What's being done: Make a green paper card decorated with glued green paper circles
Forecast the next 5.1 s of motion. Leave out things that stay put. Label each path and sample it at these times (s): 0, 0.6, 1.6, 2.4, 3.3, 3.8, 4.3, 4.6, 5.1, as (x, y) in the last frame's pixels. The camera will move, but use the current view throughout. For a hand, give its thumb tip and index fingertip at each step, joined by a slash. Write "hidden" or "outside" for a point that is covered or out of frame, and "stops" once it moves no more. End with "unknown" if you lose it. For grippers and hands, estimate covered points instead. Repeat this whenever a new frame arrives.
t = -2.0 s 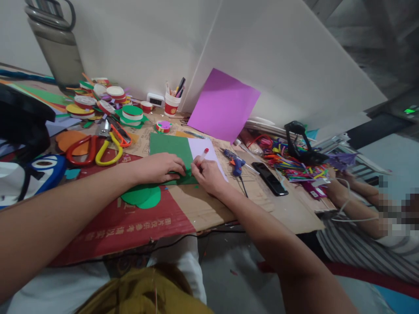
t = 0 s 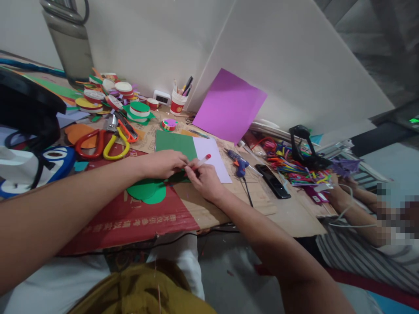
white pen with red cap: (200, 162) (201, 163) (205, 160) (200, 163) (203, 163) (207, 162) (214, 159) (211, 160) (209, 160)
small green paper cutout: (180, 174) (181, 175) (181, 175) (180, 176) (182, 175) (186, 174) (192, 171) stops
right hand: (186, 167)/(186, 176) (189, 168)/(189, 177) (192, 166)/(192, 175) (187, 169)/(187, 176) (190, 168)/(190, 176) (195, 168)/(195, 175) (201, 164)/(201, 171) stops

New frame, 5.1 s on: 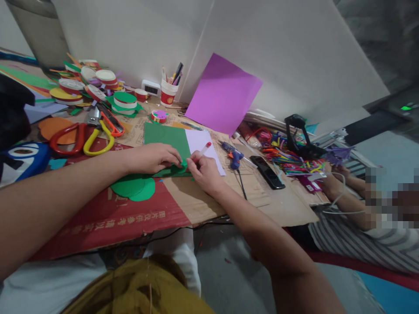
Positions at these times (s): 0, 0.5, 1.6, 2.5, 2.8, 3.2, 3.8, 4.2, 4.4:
white pen with red cap: (200, 154) (203, 149) (189, 139) (187, 139) (189, 139) (193, 138) stops
left hand: (169, 164)/(180, 170) (173, 170)/(180, 174) (184, 198)/(181, 175) (184, 195)/(182, 174) (184, 194)/(180, 176) stops
right hand: (188, 159)/(190, 166) (196, 146)/(196, 154) (178, 143)/(178, 149) (177, 144)/(178, 151) (180, 144)/(180, 151) (184, 145)/(184, 152) (187, 146)/(186, 152) (188, 144)/(188, 151) (184, 143)/(184, 150)

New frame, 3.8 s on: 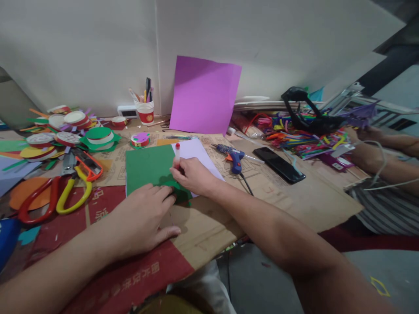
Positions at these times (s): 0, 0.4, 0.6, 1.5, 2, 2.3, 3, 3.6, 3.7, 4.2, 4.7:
white pen with red cap: (177, 157) (179, 155) (180, 158) (170, 166) (167, 166) (173, 162) (172, 164) (170, 164) (171, 164) (175, 161) (182, 155)
small green paper cutout: (173, 186) (172, 185) (172, 185) (173, 194) (172, 196) (171, 192) (170, 192) (170, 193) (170, 193) (170, 190) (166, 184)
left hand: (180, 227)/(175, 204) (182, 229)/(178, 202) (182, 228)/(178, 202) (187, 237)/(175, 198) (186, 236)/(175, 199) (187, 233)/(174, 201) (188, 226)/(177, 200) (187, 225)/(177, 200) (188, 225)/(177, 200) (187, 225)/(175, 200) (188, 221)/(176, 203)
right hand: (172, 169)/(174, 175) (173, 167)/(175, 174) (167, 168)/(170, 175) (158, 176)/(162, 181) (155, 177)/(160, 184) (159, 171)/(161, 178) (159, 174)/(161, 180) (158, 175)/(161, 182) (159, 175)/(162, 181) (164, 169)/(166, 175) (166, 161)/(168, 167)

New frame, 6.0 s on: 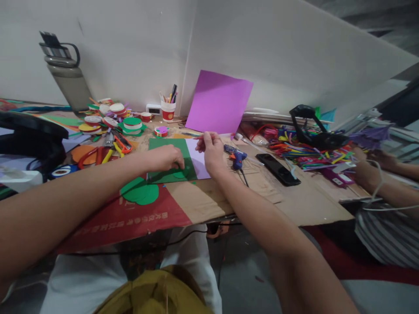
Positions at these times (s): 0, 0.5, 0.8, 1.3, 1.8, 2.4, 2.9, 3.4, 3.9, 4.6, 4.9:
white pen with red cap: (204, 141) (196, 157) (191, 159) (187, 160) (187, 161) (186, 161) (187, 161) (187, 160) (200, 151) stops
small green paper cutout: (180, 166) (177, 163) (173, 164) (172, 165) (171, 166) (171, 166) (172, 166) (172, 166) (181, 172) (179, 167) (174, 160)
left hand: (176, 165)/(182, 170) (173, 163)/(187, 159) (170, 163)/(185, 161) (169, 163)/(185, 162) (170, 163)/(183, 164) (169, 163)/(184, 162) (168, 163)/(185, 162) (168, 163)/(185, 162) (173, 168)/(182, 171) (179, 172)/(182, 166) (174, 155)/(176, 155)
right hand: (205, 130)/(202, 137) (180, 162)/(181, 164) (176, 163)/(178, 166) (174, 164)/(175, 166) (173, 164)/(174, 168) (172, 166)/(174, 170) (173, 167)/(175, 172) (175, 168)/(177, 173) (198, 145)/(199, 151) (199, 143)/(199, 149) (196, 145)/(196, 152)

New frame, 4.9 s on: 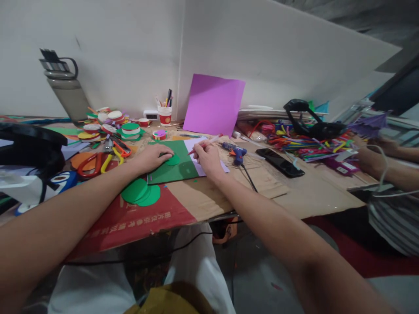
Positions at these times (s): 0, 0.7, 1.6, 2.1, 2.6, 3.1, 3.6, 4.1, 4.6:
white pen with red cap: (200, 147) (199, 148) (187, 159) (188, 159) (197, 151) (199, 149) (201, 148) (208, 141) (200, 152)
left hand: (173, 156)/(175, 156) (172, 163)/(179, 160) (153, 135)/(158, 139) (155, 137)/(159, 141) (164, 148)/(171, 149) (160, 160)/(175, 162) stops
right hand: (194, 143)/(195, 150) (188, 147)/(185, 151) (179, 157)/(175, 158) (179, 156)/(175, 157) (187, 148)/(182, 148) (190, 146)/(185, 146) (190, 146)/(186, 146) (206, 134)/(199, 137) (191, 151)/(189, 158)

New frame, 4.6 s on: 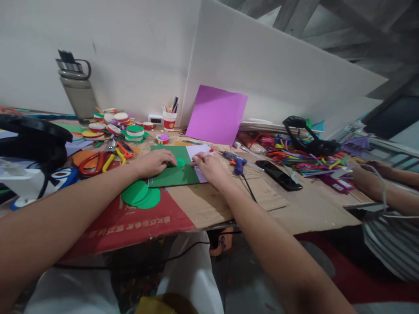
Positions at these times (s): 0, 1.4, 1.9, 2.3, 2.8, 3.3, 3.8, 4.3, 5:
white pen with red cap: (202, 158) (203, 157) (203, 128) (188, 147) (193, 144) (204, 137) (197, 144) (196, 144) (200, 139)
right hand: (194, 157)/(192, 164) (196, 155)/(192, 161) (189, 128)/(185, 131) (179, 144)/(175, 144) (184, 140)/(179, 144) (198, 135)/(194, 138) (192, 146)/(191, 152) (192, 143)/(189, 148) (193, 138)/(190, 145)

